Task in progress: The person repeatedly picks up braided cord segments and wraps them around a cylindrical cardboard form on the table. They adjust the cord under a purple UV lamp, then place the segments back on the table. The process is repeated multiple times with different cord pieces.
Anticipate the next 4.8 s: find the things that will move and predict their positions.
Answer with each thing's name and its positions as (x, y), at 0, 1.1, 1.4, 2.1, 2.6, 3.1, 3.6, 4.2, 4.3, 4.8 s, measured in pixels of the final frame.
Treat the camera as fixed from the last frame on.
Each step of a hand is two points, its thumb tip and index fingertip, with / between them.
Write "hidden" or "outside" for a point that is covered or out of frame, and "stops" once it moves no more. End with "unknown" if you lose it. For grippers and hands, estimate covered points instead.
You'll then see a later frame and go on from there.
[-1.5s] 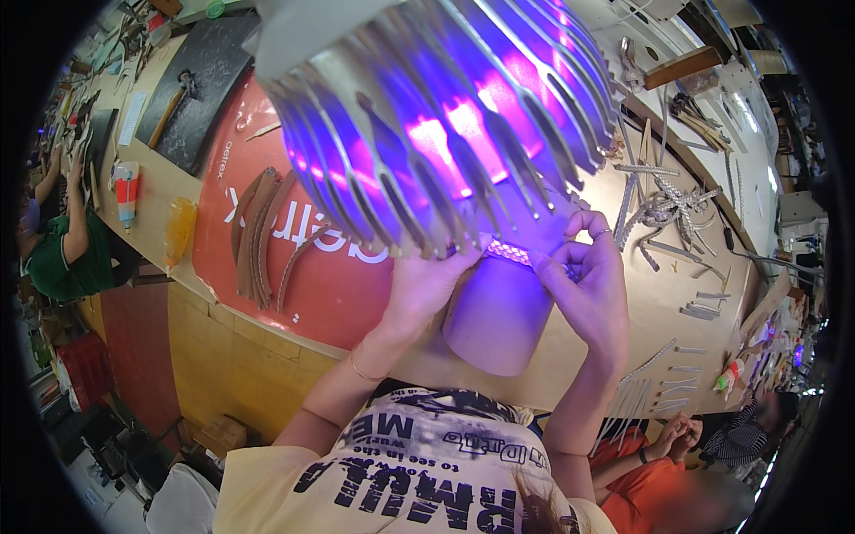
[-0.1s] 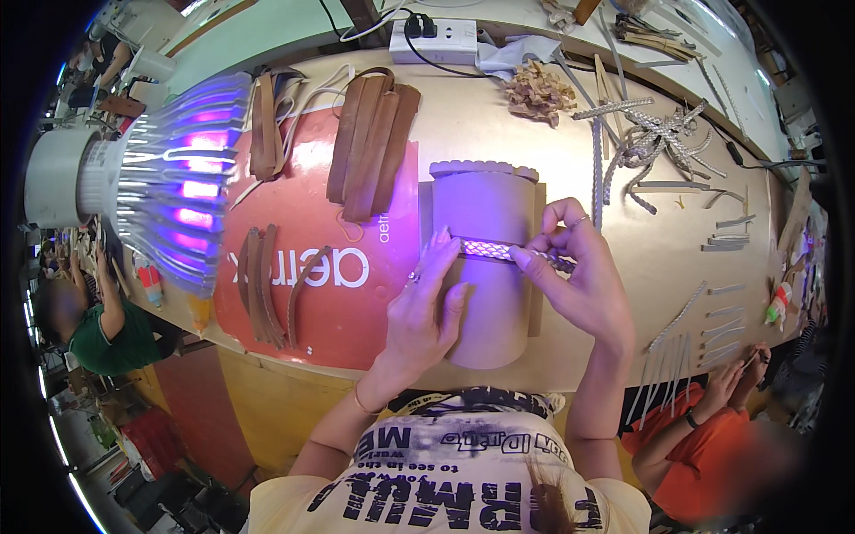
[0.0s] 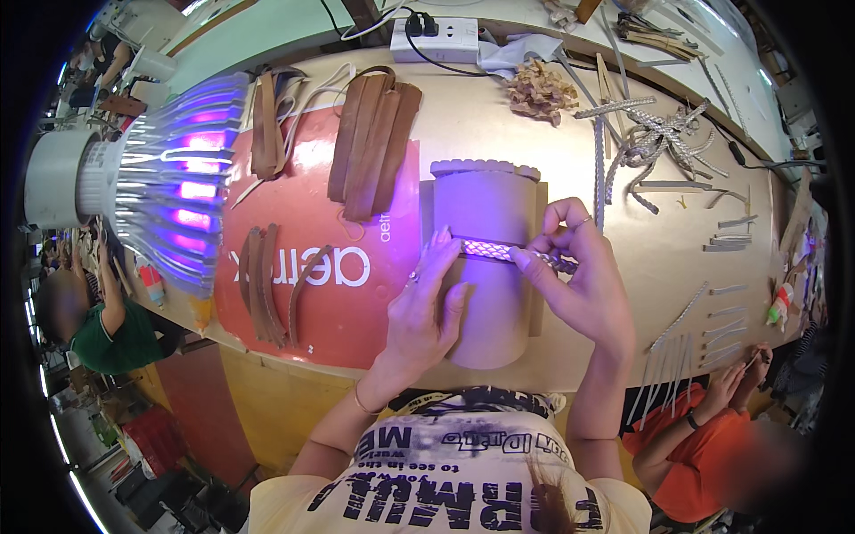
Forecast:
silver braided cord segment: (502, 252) (498, 251) (502, 252) (497, 252) (478, 257) (504, 261) (502, 263) (496, 262) stops
left hand: (464, 284)/(453, 242) (481, 297)/(487, 256) (479, 296)/(488, 259) (466, 294)/(479, 257) (456, 300)/(450, 262) (492, 321)/(478, 264) (493, 327)/(476, 261) (488, 317)/(503, 260) stops
right hand: (518, 252)/(542, 233) (518, 255)/(543, 236) (521, 255)/(547, 234) (514, 254)/(543, 247) (493, 255)/(510, 252) (529, 263)/(538, 250) (532, 265)/(552, 236) (531, 263)/(549, 239) (536, 261)/(552, 237) (529, 259)/(552, 239)

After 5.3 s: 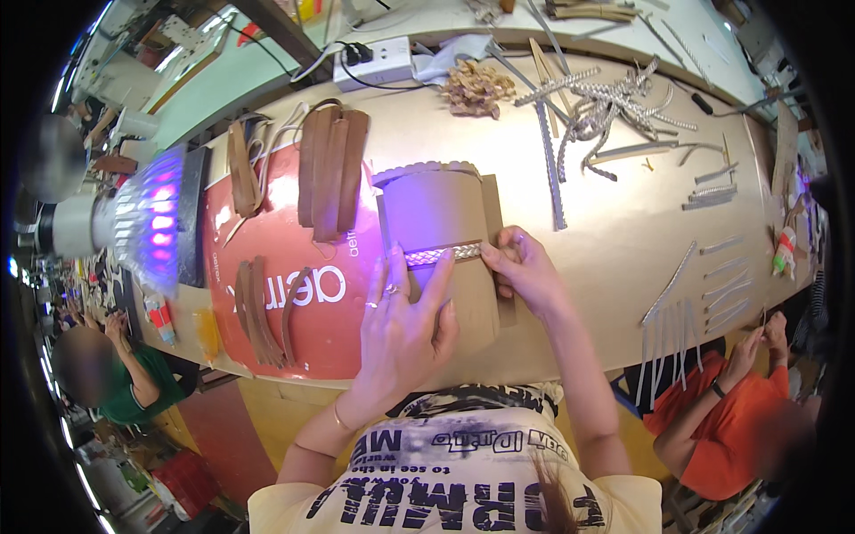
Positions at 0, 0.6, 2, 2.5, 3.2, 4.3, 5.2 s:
silver braided cord segment: (448, 254) (468, 253) (452, 270) (405, 236) (290, 312) (274, 318) (274, 318)
brown leather strip: (441, 247) (441, 247) (444, 273) (402, 239) (286, 314) (272, 318) (272, 318)
silver braided cord segment: (550, 166) (550, 166) (550, 166) (550, 166) (551, 164) (458, 254) (430, 253)
left hand: (449, 307)/(445, 250) (512, 335)/(486, 264) (490, 306)/(462, 257) (356, 294)/(354, 283) (324, 321)/(310, 306) (457, 276)/(463, 232) (395, 251)/(381, 225)
right hand: (482, 247)/(501, 240) (524, 242)/(523, 232) (525, 278)/(548, 238) (588, 249)/(604, 228) (544, 213)/(576, 185) (448, 341)/(463, 309) (489, 260)/(496, 258)

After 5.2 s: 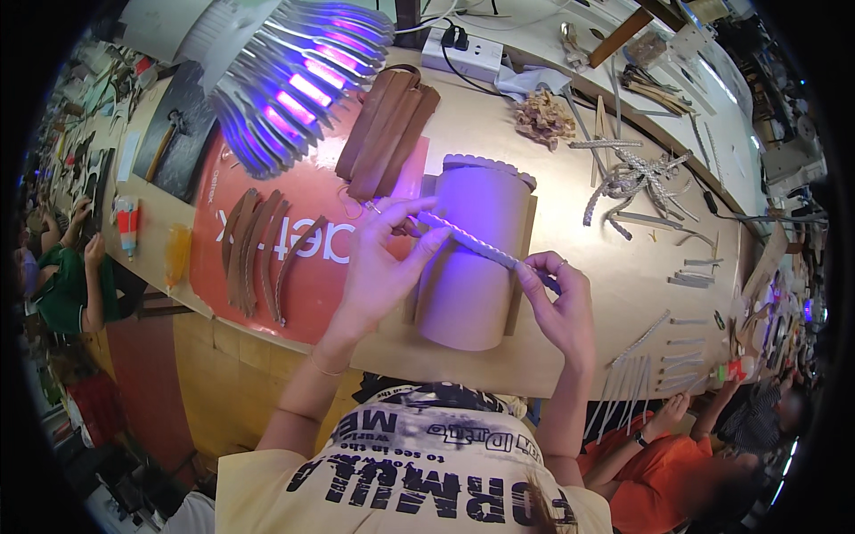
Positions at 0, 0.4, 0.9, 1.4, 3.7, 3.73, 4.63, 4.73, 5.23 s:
silver braided cord segment: (478, 246) (479, 249) (568, 352) (511, 328) (513, 341) stops
left hand: (441, 232)/(433, 203) (452, 248)/(450, 239) (537, 355)/(547, 329) (506, 292)/(514, 272) (468, 340)/(458, 339) (467, 340)/(458, 339) (467, 337)/(456, 339) (466, 336)/(456, 338) (476, 341)/(466, 342)
right hand: (518, 269)/(520, 270) (507, 271)/(524, 246) (577, 346)/(580, 345) (537, 327)/(539, 325) (502, 359)/(502, 336) (502, 360)/(501, 336) (501, 366)/(488, 334) (500, 366)/(487, 334) (489, 362)/(497, 335)

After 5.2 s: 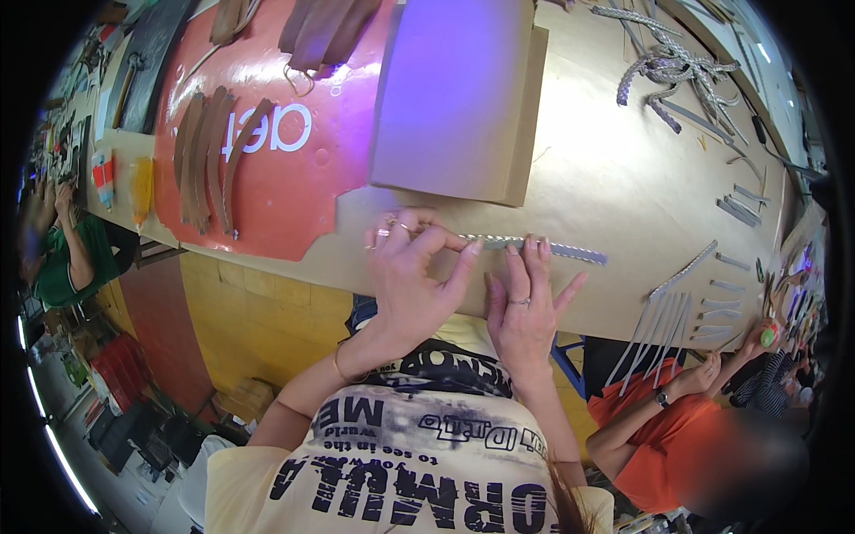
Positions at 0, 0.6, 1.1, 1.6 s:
left hand: (471, 248)/(458, 249) (457, 231)/(447, 239) (453, 237)/(441, 239) (451, 236)/(439, 242)

